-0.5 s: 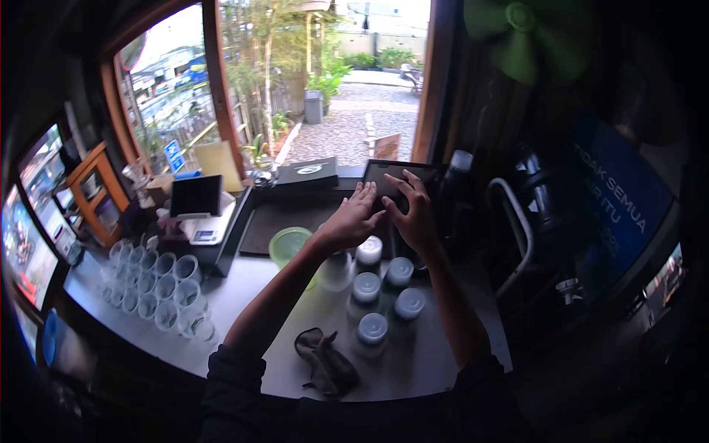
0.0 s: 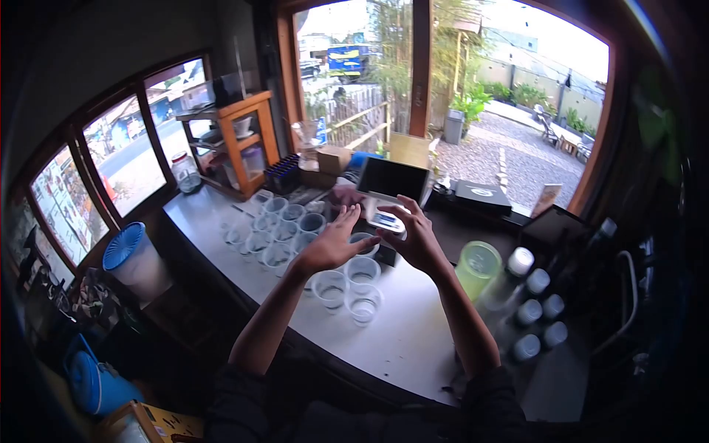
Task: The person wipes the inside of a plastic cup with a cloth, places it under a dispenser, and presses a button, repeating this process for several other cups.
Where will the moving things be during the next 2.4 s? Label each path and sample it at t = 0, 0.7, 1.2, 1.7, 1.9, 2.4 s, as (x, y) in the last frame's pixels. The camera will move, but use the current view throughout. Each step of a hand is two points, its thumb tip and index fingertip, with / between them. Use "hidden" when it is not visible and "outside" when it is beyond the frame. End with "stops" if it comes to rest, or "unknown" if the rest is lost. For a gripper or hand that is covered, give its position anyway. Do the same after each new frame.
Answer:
clear plastic cup with green logo: (233, 234) (233, 234) (234, 239) (223, 200) (233, 193) (328, 211)
left hand: (378, 241)/(353, 207) (213, 237)/(204, 230) (215, 241)/(205, 225) (208, 210)/(212, 200) (202, 195)/(217, 191) (284, 201)/(298, 200)
right hand: (378, 233)/(381, 208) (221, 222)/(222, 210) (223, 238)/(215, 228) (209, 193)/(211, 181) (225, 177)/(233, 166) (323, 205)/(335, 191)

